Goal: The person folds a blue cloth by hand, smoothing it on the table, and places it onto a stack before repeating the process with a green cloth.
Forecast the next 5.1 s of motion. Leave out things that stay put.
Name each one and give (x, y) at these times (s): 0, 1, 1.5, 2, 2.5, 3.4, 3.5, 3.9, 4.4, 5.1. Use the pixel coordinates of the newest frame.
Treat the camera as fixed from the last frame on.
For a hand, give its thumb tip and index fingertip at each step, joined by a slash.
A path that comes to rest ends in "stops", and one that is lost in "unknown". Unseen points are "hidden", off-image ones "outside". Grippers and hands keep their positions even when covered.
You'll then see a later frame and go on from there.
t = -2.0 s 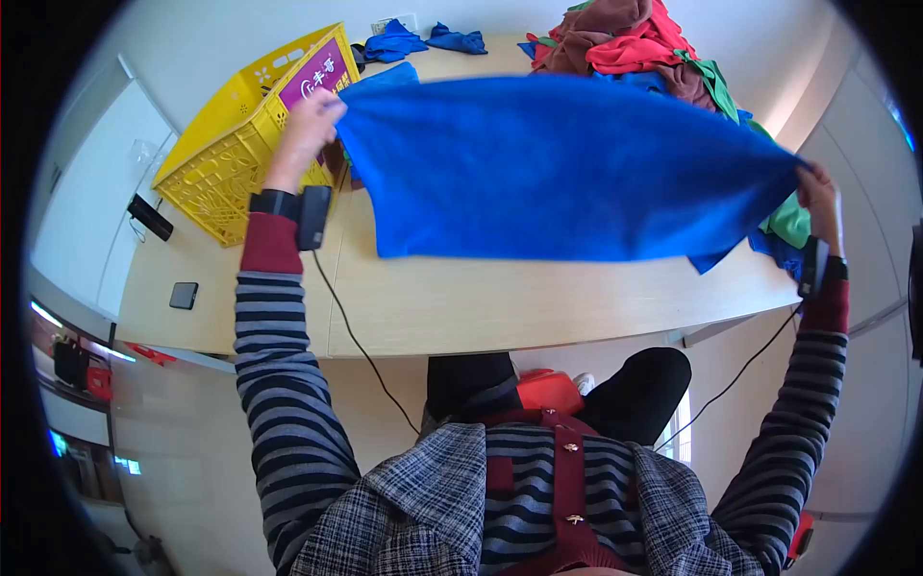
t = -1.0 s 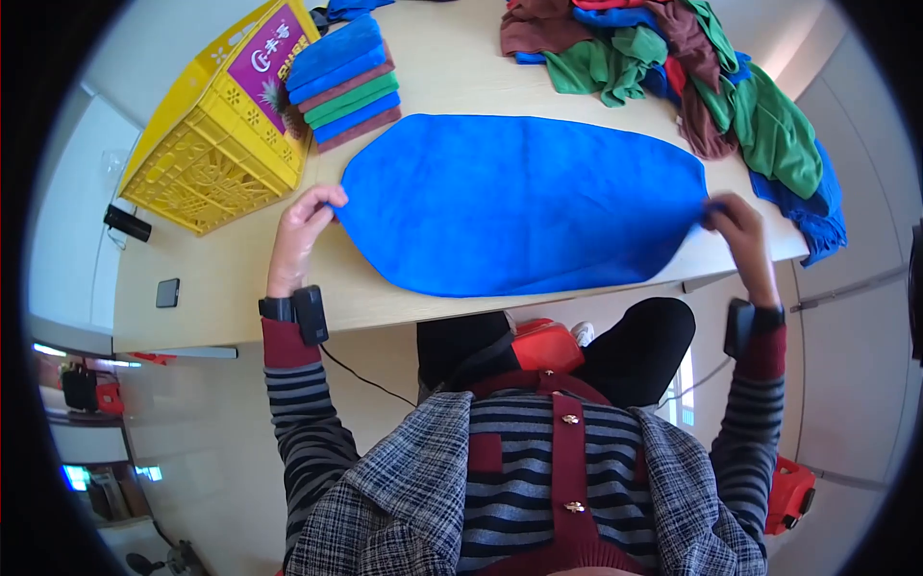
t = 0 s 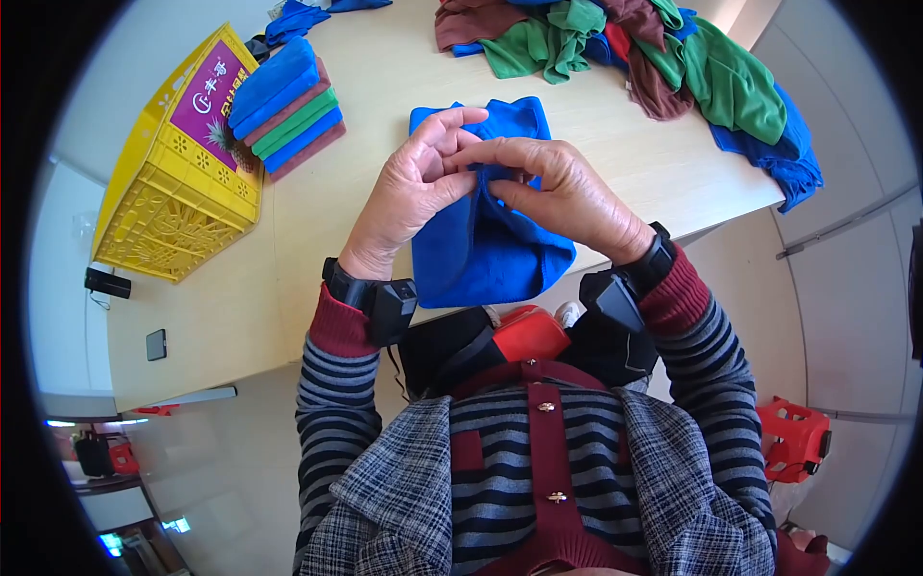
blue microfiber cloth: (487, 238) (501, 151) (556, 137) (550, 101) (534, 159) (507, 201) (508, 201) (501, 204) (499, 198) (490, 207)
left hand: (481, 176)/(485, 113) (454, 291)/(446, 278) (276, 154)/(253, 149) (344, 3)/outside (339, 107)/(348, 90) (411, 293)/(414, 284) (408, 293)/(412, 285) (405, 309)/(418, 301) (423, 198)/(414, 162) (430, 189)/(420, 151)
right hand: (492, 187)/(454, 157) (566, 24)/(551, 13) outside (742, 13)/(733, 12) (518, 259)/(507, 243) (572, 264)/(565, 247) (577, 263)/(570, 251) (553, 256)/(552, 244) (503, 295)/(490, 253) (528, 181)/(554, 141)

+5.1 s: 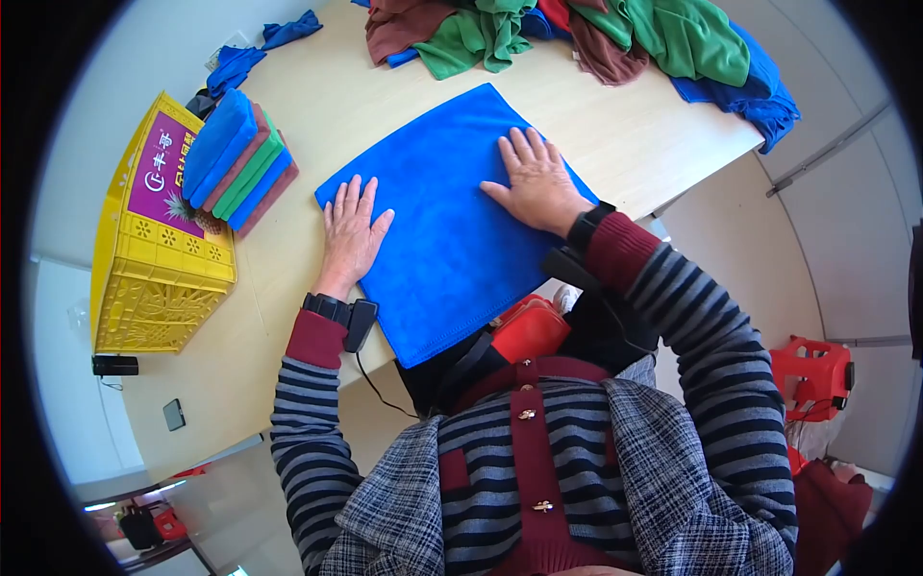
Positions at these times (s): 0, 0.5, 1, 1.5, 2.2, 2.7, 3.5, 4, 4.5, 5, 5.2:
blue microfiber cloth: (453, 219) (452, 221) (451, 218) (452, 220) (456, 222) (450, 196) (440, 199) stops
left hand: (389, 215)/(371, 178) (408, 180)/(392, 145) (378, 185)/(362, 156) (355, 225)/(331, 192) (413, 261)/(395, 218) (394, 245)/(380, 204) (406, 304)/(386, 264) (389, 315)/(377, 299) (414, 319)/(399, 302) (418, 322)/(403, 315) (409, 323)/(398, 317)
right hand: (485, 184)/(505, 135) (415, 156)/(422, 116) (459, 124)/(468, 93) (524, 145)/(531, 106) unknown

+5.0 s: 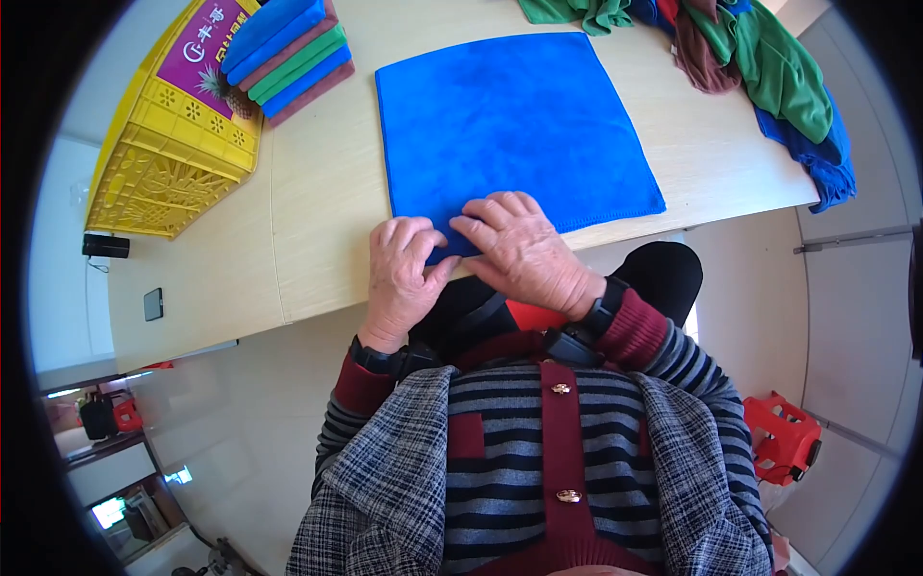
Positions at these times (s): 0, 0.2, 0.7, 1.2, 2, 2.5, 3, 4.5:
blue microfiber cloth: (512, 141) (514, 140) (520, 136) (522, 142) (524, 146) (524, 151) (548, 148) (520, 154)
left hand: (450, 258)/(438, 245) (443, 256)/(433, 246) (434, 90)/(430, 63) unknown
right hand: (475, 259)/(466, 228) (473, 272)/(460, 238) (436, 220)/(432, 178) (464, 297)/(448, 258) (518, 257)/(507, 220) (580, 153)/(583, 120) (606, 203)/(608, 164) unknown

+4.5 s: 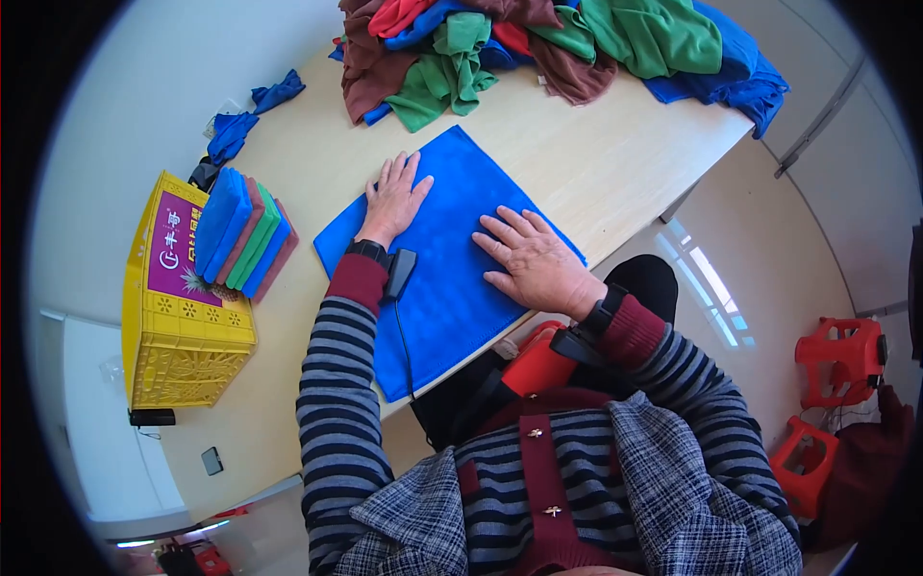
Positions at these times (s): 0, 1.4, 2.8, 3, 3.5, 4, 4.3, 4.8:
blue microfiber cloth: (447, 259) (439, 261) (453, 288) (458, 286) (448, 308) (421, 270) (421, 272) (415, 279)
left hand: (430, 179)/(414, 152) (359, 228)/(341, 208) (410, 393)/(412, 376) (410, 393)/(412, 377) (390, 419)/(392, 403) (335, 293)/(334, 289) (335, 294)/(323, 276) (352, 350)/(322, 328)

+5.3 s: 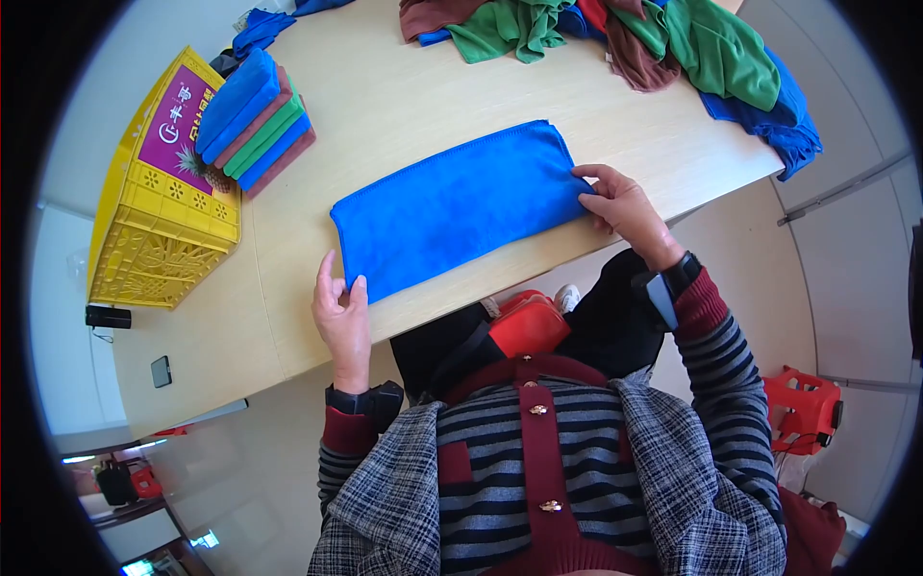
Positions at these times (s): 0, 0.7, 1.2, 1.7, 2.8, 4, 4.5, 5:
blue microfiber cloth: (459, 206) (451, 214) (458, 212) (459, 212) (470, 214) stops
left hand: (361, 281)/(333, 251) (361, 294)/(333, 267) (397, 291)/(374, 258) (479, 291)/(479, 251) (515, 280)/(531, 228) (517, 293)/(535, 237) (504, 294)/(517, 240) (480, 271)/(466, 223)
right hand: (580, 196)/(571, 173) (578, 198)/(569, 177) (589, 205)/(580, 179) (514, 273)/(498, 244) (586, 182)/(547, 189) (567, 198)/(550, 173) (541, 200)/(555, 158) (493, 220)/(497, 177)

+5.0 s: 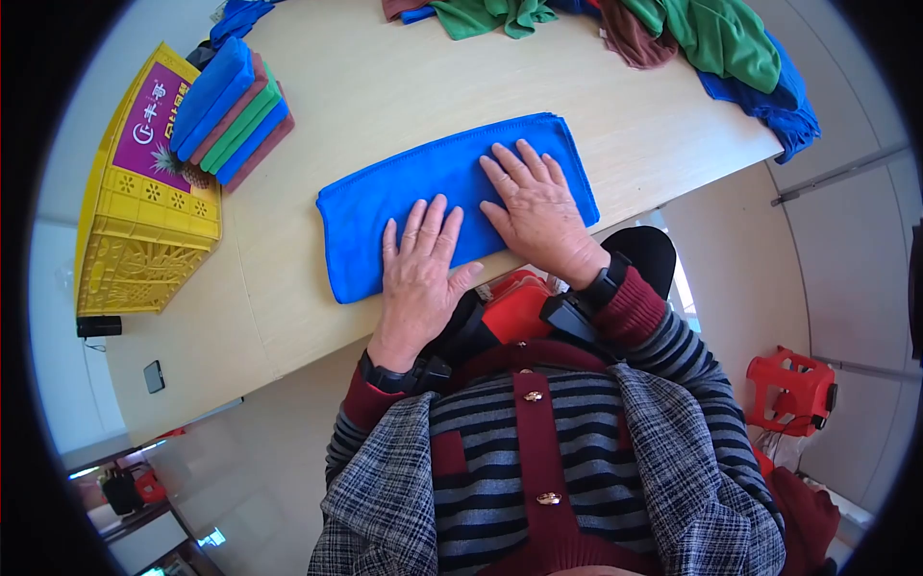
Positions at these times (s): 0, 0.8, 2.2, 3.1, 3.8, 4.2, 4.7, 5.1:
blue microfiber cloth: (459, 199) (441, 207) (451, 208) (451, 213) (445, 215) (442, 215) (400, 225) (430, 194)
left hand: (470, 260)/(455, 209) (364, 254)/(338, 223) (416, 239)/(395, 201) (417, 244)/(391, 205) (362, 259)/(339, 261) (333, 253)/(340, 233) (273, 244)/(291, 225) (368, 140)/(369, 151)
right hand: (483, 205)/(487, 158) (509, 198)/(511, 151) (457, 225)/(448, 182) (500, 181)/(508, 133) (451, 268)/(457, 187) (444, 274)/(450, 194) (419, 290)/(412, 218) (455, 312)/(434, 254)

